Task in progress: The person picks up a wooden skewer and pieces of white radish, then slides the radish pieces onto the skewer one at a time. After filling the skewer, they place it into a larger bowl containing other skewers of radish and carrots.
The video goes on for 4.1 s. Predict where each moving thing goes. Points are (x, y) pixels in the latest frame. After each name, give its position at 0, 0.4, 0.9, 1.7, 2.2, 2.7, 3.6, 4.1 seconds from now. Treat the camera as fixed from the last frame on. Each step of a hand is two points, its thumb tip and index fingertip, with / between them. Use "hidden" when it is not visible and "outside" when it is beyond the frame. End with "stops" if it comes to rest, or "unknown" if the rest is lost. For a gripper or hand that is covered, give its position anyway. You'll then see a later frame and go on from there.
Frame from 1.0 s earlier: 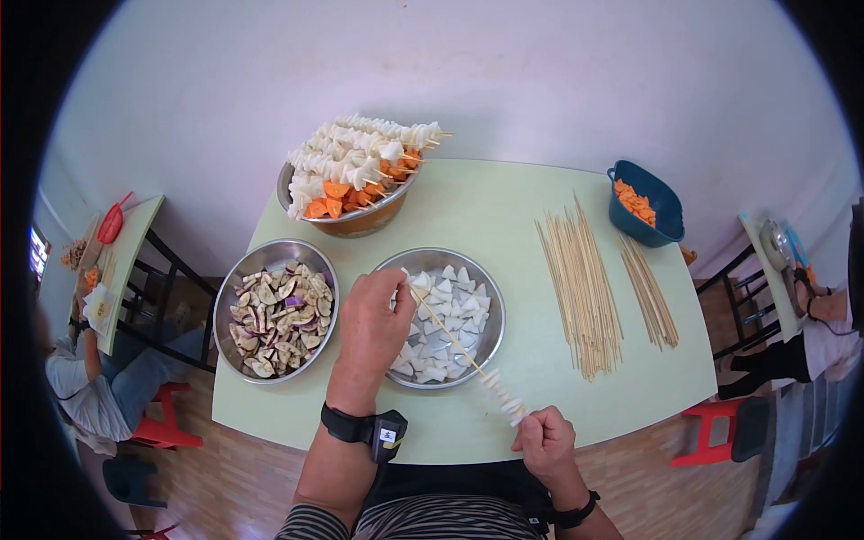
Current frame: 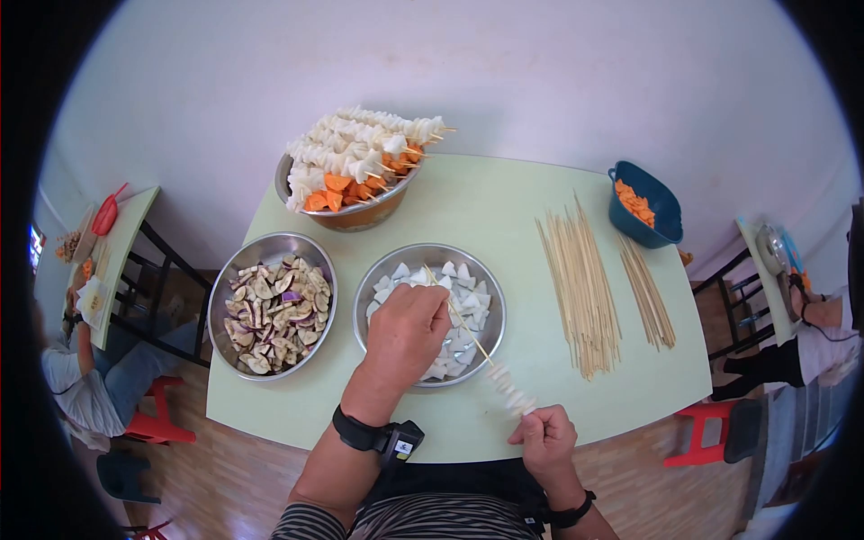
wooden skewer with white radish pieces: (487, 359) (494, 354) (499, 354) (499, 351) (508, 344) (504, 346) (483, 358) (483, 359)
white radish piece: (444, 290) (473, 323) (494, 352) (500, 361) (512, 352) (509, 352) (492, 363) (490, 365)
left hand: (436, 307)/(442, 297) (465, 329)/(469, 322) (488, 348)/(488, 342) (489, 365)/(498, 354) (462, 339)/(464, 329) (451, 343)/(454, 331) (400, 279)/(395, 279) (405, 283)/(400, 285)
right hand: (526, 416)/(527, 421) (537, 410)/(529, 421) (538, 407)/(529, 418) (544, 406)/(531, 417) (555, 398)/(541, 411) (556, 400)/(542, 411) (548, 408)/(538, 418) (545, 410)/(536, 419)

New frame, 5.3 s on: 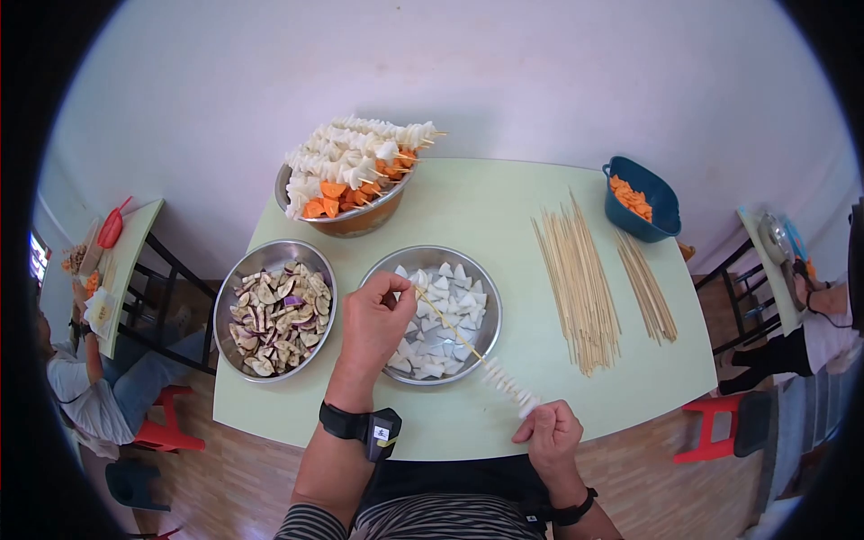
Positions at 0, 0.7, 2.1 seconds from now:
wooden skewer with white radish pieces: (481, 359) (493, 356) (499, 349)
white radish piece: (410, 288) (466, 325) (493, 348)
left hand: (409, 292)/(407, 293) (464, 333)/(463, 329) (481, 353)/(485, 345)

